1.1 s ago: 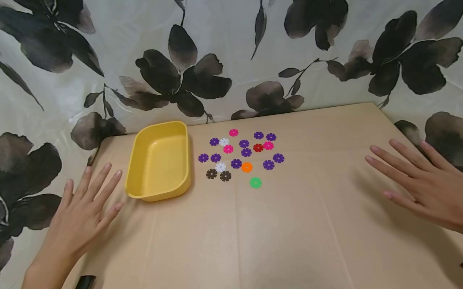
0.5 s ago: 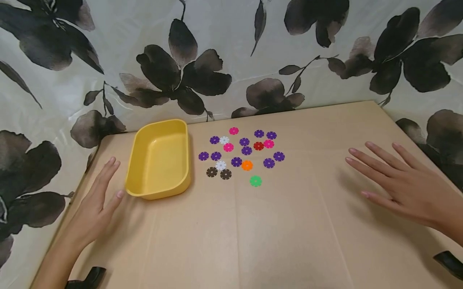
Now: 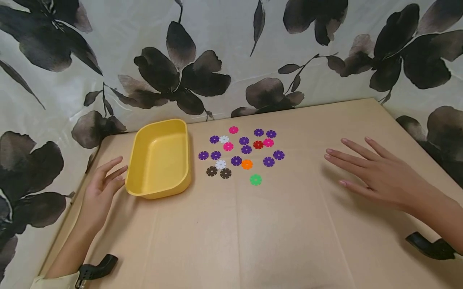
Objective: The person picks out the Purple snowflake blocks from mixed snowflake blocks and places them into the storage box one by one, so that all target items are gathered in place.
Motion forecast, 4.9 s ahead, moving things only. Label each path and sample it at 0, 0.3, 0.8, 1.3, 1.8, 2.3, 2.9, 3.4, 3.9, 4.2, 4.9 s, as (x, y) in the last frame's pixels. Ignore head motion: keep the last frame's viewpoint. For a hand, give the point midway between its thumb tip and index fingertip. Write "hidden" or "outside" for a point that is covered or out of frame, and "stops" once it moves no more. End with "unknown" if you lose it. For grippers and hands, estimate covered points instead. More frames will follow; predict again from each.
left hand: (118, 167) (120, 162) (125, 164) (127, 166) stops
right hand: (333, 173) (322, 166) (310, 160) (297, 153) (285, 151) (279, 154) (279, 154) (279, 155) (284, 149) (283, 152) (277, 148)

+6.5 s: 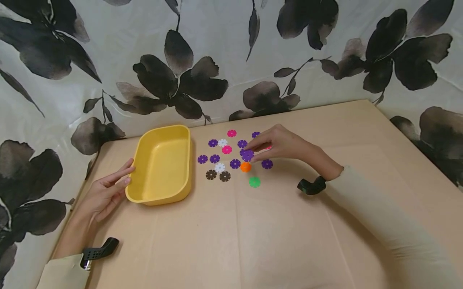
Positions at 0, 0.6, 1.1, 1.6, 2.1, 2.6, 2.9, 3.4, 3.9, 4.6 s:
purple snowflake block: (247, 155) (238, 159) (231, 155) (225, 149) (213, 149) (196, 151) (187, 153) (171, 157) (164, 157) (156, 158)
right hand: (248, 157) (238, 159) (230, 156) (223, 149) (211, 151) (194, 153) (185, 154) (167, 158) (161, 158) (153, 159)

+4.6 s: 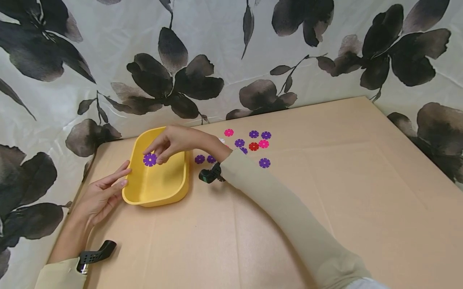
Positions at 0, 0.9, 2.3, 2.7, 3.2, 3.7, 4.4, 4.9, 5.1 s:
purple snowflake block: (150, 160) (142, 161) (155, 186) stops
right hand: (148, 160) (138, 161) (145, 171) (149, 155) (219, 150) (261, 156) (265, 162) stops

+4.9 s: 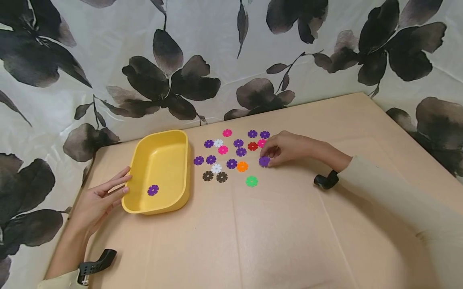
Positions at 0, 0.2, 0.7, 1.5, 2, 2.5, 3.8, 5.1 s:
purple snowflake block: (264, 161) (264, 159) (265, 158) (266, 156) (262, 155) (258, 151) (251, 151) (220, 148)
right hand: (265, 163) (265, 160) (264, 161) (265, 160) (262, 157) (258, 153) (249, 154) (218, 150)

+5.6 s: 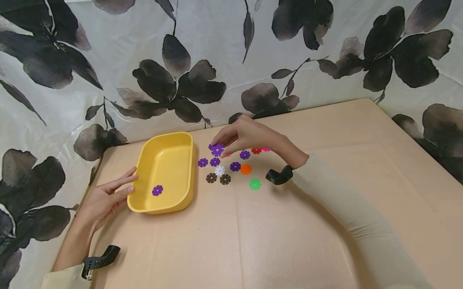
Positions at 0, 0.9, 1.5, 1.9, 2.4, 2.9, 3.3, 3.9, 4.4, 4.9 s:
purple snowflake block: (217, 149) (198, 158) (187, 165) (184, 165) (177, 169) (170, 168) (163, 167) (158, 165) (154, 170) (153, 167)
right hand: (216, 152) (195, 160) (185, 166) (182, 167) (175, 172) (167, 171) (160, 169) (156, 166) (150, 170) (151, 167)

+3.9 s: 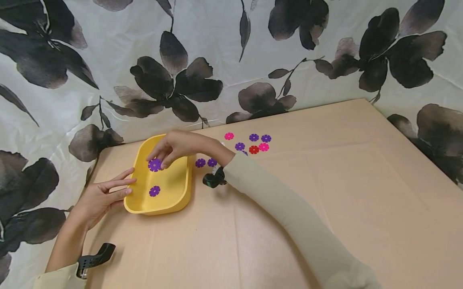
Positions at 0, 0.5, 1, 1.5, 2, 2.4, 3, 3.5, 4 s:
purple snowflake block: (155, 165) (150, 169) (150, 166) (150, 165) (147, 164) (146, 165) (160, 175) stops
right hand: (152, 165) (147, 170) (148, 167) (147, 164) (144, 164) (142, 165) (146, 166) (181, 142) (235, 145)

